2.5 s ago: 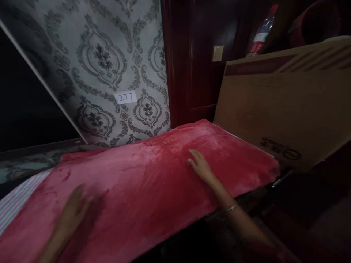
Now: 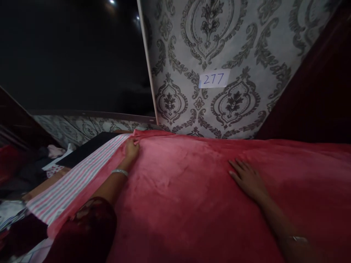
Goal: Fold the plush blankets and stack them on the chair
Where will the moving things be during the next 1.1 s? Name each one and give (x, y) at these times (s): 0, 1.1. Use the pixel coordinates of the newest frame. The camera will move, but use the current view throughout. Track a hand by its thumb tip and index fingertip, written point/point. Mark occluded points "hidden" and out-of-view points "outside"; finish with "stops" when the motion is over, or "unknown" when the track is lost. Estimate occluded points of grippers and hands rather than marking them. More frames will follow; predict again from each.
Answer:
red plush blanket: (241, 201) (234, 201)
left hand: (143, 145)/(143, 141) (146, 157)/(148, 159)
right hand: (231, 170)/(230, 162) (230, 172)/(229, 177)

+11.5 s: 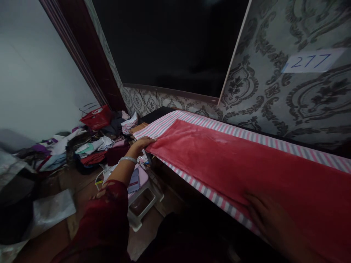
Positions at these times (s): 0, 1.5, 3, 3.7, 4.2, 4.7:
red plush blanket: hidden (216, 155) (244, 161) (267, 175) (281, 183) (299, 194)
right hand: (250, 205)/(242, 196) (180, 121)/(181, 124) (193, 159)/(189, 154) (203, 170)/(195, 164) (212, 173)/(205, 170) (244, 196)/(238, 188)

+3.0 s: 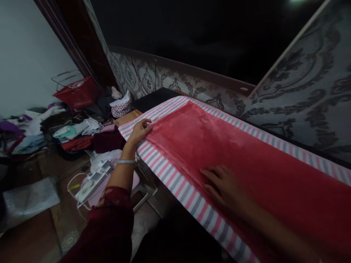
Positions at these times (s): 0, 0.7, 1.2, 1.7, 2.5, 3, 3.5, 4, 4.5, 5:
red plush blanket: (285, 197) (341, 243) outside outside outside outside outside (328, 211) (345, 225) outside
left hand: (153, 127)/(152, 123) (153, 133)/(157, 129) (163, 148)/(165, 149) (213, 183)/(218, 181) (265, 241)/(269, 238) outside/(295, 261) outside outside outside unknown
right hand: (206, 182)/(199, 171) (219, 200)/(207, 189) (235, 211)/(222, 201) (288, 262)/(274, 241) outside outside unknown

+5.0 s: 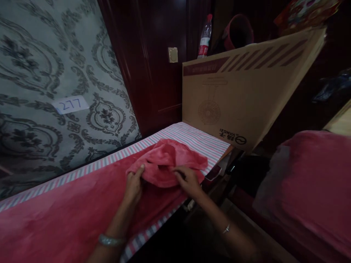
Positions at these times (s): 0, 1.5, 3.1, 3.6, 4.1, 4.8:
red plush blanket: (93, 208) (101, 192) (106, 194) (103, 195) (114, 185) (122, 179)
left hand: (146, 163)/(147, 163) (152, 177)/(152, 167) (147, 169)/(150, 169) (184, 133)/(179, 140) (198, 132)/(195, 136) (203, 130)/(202, 138)
right hand: (175, 173)/(169, 171) (183, 130)/(182, 129) (223, 153)/(227, 151) (204, 136)/(204, 133) (201, 138)/(200, 133) (204, 137)/(204, 135)

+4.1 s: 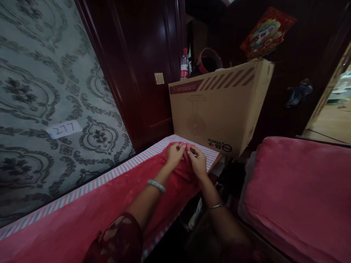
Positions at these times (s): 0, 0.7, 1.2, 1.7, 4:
red plush blanket: (104, 208) (113, 201) (137, 190) (129, 183) (166, 184)
left hand: (185, 145)/(183, 150) (190, 143)/(189, 151) (187, 156)/(182, 156) unknown
right hand: (188, 152)/(187, 147) (191, 150)/(191, 148) (192, 171)/(190, 168) (188, 182)/(185, 179) (215, 150)/(218, 148)

